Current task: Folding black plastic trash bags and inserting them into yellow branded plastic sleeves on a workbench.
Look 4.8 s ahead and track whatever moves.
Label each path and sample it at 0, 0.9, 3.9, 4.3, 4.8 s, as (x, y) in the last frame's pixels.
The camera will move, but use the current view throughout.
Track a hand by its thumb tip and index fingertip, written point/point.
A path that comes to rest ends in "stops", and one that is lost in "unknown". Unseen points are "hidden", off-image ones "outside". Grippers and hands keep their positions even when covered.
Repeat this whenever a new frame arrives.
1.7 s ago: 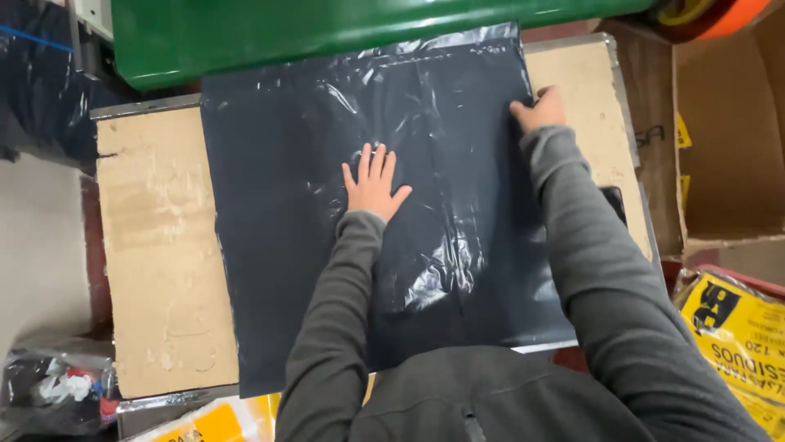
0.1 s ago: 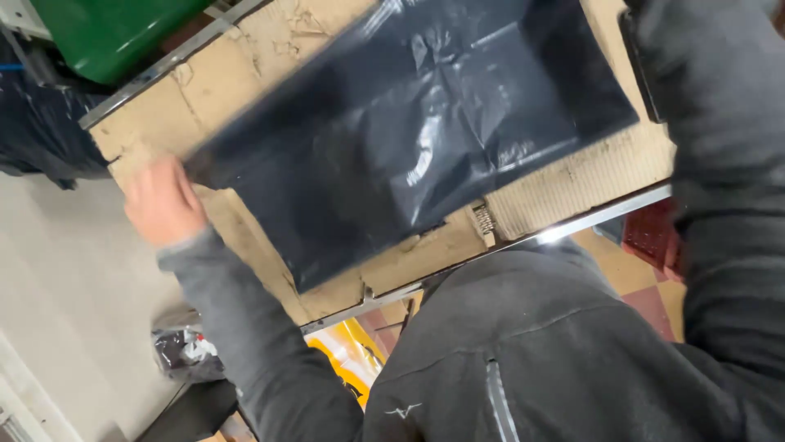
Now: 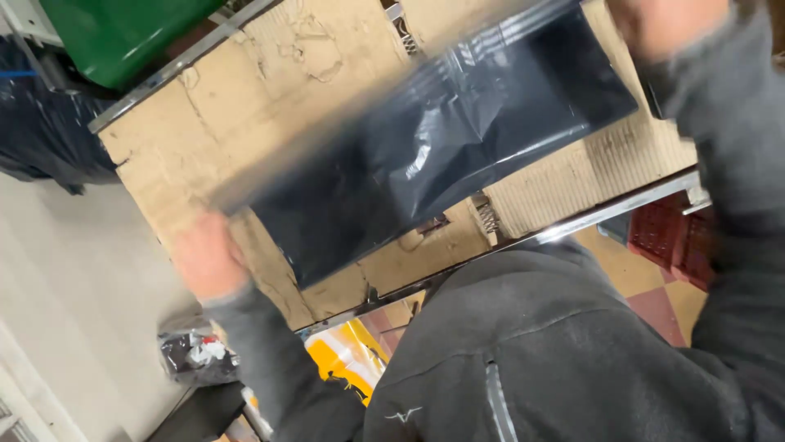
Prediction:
black plastic trash bags: (423, 147) (428, 157) hidden (475, 182) (451, 210)
yellow printed plastic sleeve: (343, 359) (343, 359) (302, 389) (219, 265) (237, 190)
left hand: (221, 231)/(217, 215) (362, 270)/(333, 241) (267, 408)/(263, 403) (287, 225)/(287, 215) (315, 222)/(309, 220)

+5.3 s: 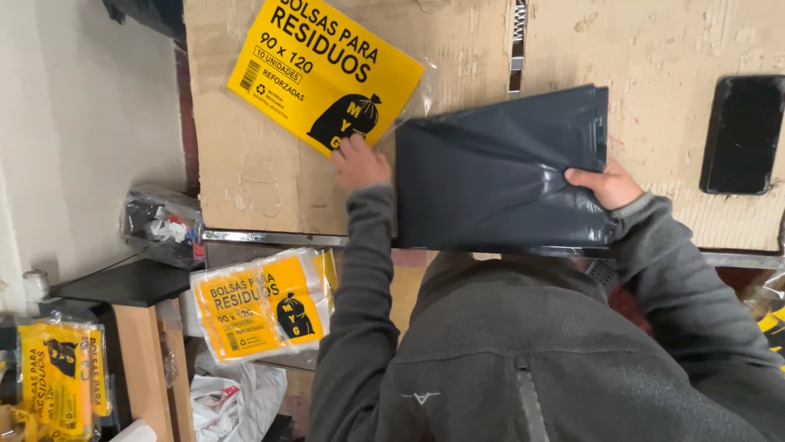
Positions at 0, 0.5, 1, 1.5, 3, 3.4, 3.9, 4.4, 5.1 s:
black plastic trash bags: (500, 174) (448, 181) (474, 195) (545, 114) hidden hidden hidden hidden hidden
yellow printed plastic sleeve: (325, 74) (368, 34) (415, 46) (504, 25) outside outside hidden hidden hidden
left hand: (378, 154)/(361, 143) (343, 143)/(338, 139) (388, 181)/(395, 153) (464, 151)/(477, 123) outside outside outside (497, 60)/(494, 35) outside
right hand: (568, 175)/(560, 162) (519, 184)/(516, 186) (517, 108)/(522, 102) (639, 83)/(629, 94) outside (666, 222)/(670, 235) (631, 221)/(633, 233) (707, 78)/(755, 60) outside

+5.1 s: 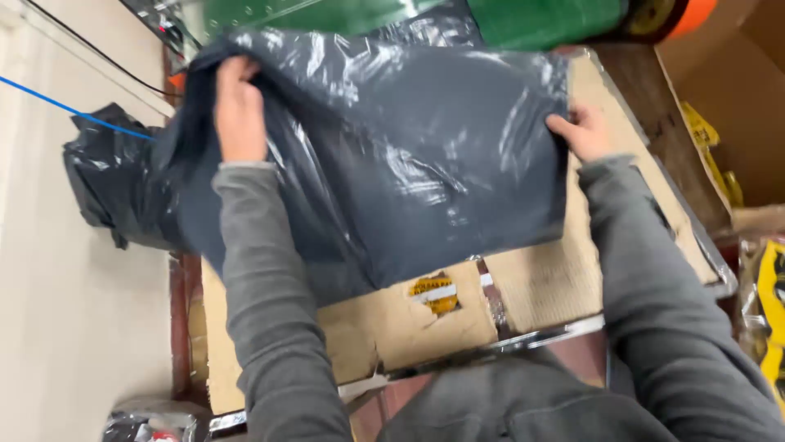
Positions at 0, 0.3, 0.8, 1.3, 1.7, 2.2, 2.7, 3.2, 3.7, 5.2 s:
black plastic trash bags: (386, 160) (392, 147) (400, 171) (424, 210) (412, 212) (430, 203) (437, 211) (437, 219) (403, 232) (498, 216)
left hand: (242, 96)/(240, 73) (275, 235)/(251, 239) (285, 297)/(279, 302) (446, 331)/(427, 294) (390, 255)/(363, 227) (363, 142)/(362, 143) (269, 210)/(289, 216) (297, 187)/(293, 184) (312, 305)/(311, 295) (410, 230)/(415, 243)
right hand: (554, 126)/(551, 119) (532, 152)/(539, 158) (567, 209)/(576, 189) (476, 314)/(463, 279) (482, 177)/(487, 143) (509, 90)/(517, 81) (576, 144)/(566, 144) (526, 112)/(527, 105) (549, 268)/(547, 249) (519, 275)/(502, 274)

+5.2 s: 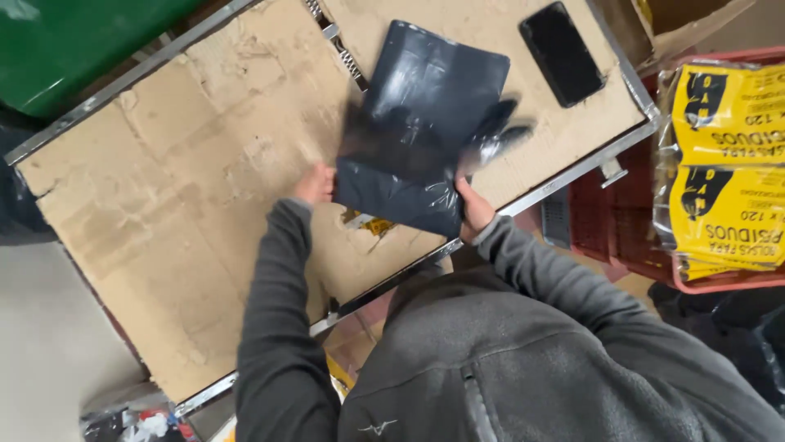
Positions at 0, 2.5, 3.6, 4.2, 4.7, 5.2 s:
black plastic trash bags: (423, 129) (374, 196) (371, 263) (307, 261) (307, 268) (367, 277)
yellow printed plastic sleeve: hidden outside (147, 286) (126, 233) (135, 220) (299, 228)
left hand: (325, 162)/(336, 175) outside (245, 275)/(226, 286) (207, 312)/(201, 313) (204, 298)/(185, 300) (331, 328)/(314, 308)
right hand: (455, 190)/(438, 191) (393, 153)/(387, 149) (419, 227)/(408, 213) (372, 280)/(373, 276) (255, 189)/(254, 184) (412, 234)/(413, 234)

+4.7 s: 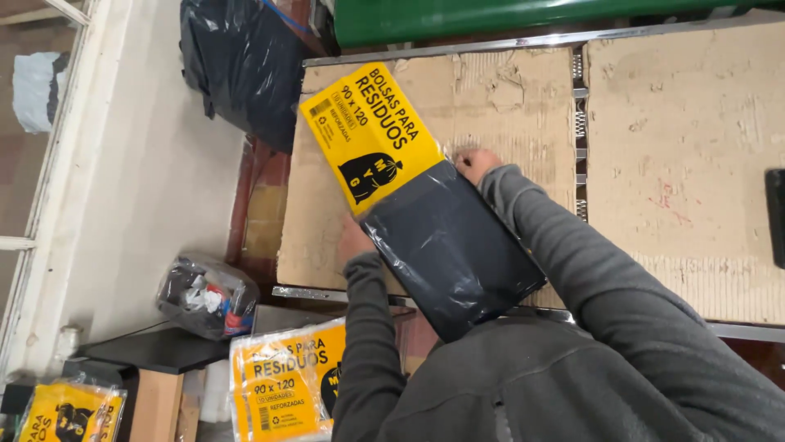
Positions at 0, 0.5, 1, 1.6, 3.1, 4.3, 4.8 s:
black plastic trash bags: (451, 249) (509, 284) hidden hidden hidden hidden hidden
yellow printed plastic sleeve: (372, 135) (483, 208) (531, 147) outside hidden hidden hidden
black plastic trash bags: hidden hidden hidden hidden (623, 91) (567, 144) (546, 152)
left hand: (363, 222)/(350, 214) (449, 307)/(452, 279) (513, 254)/(519, 236) outside/(529, 8) (452, 29)/(448, 50) (535, 160)/(520, 128) (506, 82)/(495, 70)
right hand: (458, 164)/(458, 161) (574, 273)/(572, 275) (577, 235)/(534, 250) outside outside (648, 219)/(664, 180) (706, 41)/(741, 37)

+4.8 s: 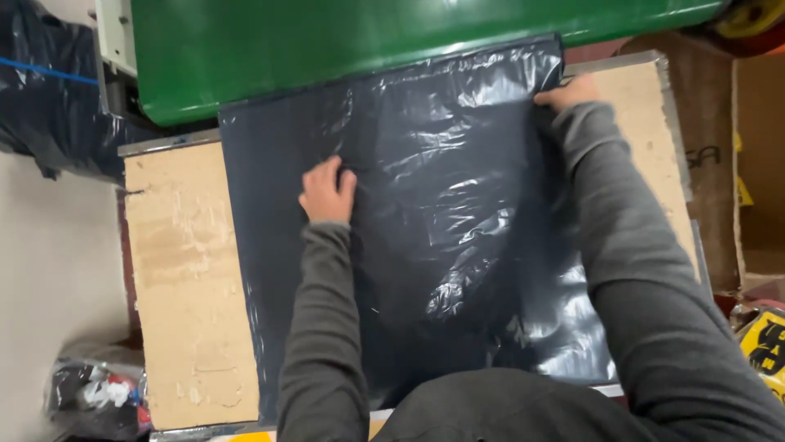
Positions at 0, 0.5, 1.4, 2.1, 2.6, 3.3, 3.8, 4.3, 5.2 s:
black plastic trash bags: (411, 233) (433, 264) (412, 303) (435, 297) (456, 270) (526, 268) (492, 341) (456, 224) (448, 281)
left hand: (350, 175)/(337, 160) (220, 179)/(281, 178) (203, 268)/(201, 262) (421, 302)/(406, 267) (353, 360)/(352, 340) (435, 279)/(422, 277) (466, 318)/(454, 314) outside outside
right hand: (539, 97)/(570, 88) (585, 165)/(588, 152) (641, 225)/(637, 220) (437, 310)/(449, 270) (429, 362)/(422, 320) (523, 347)/(511, 338) (563, 335)/(606, 293) (518, 204)/(519, 202) (512, 279)/(504, 264)

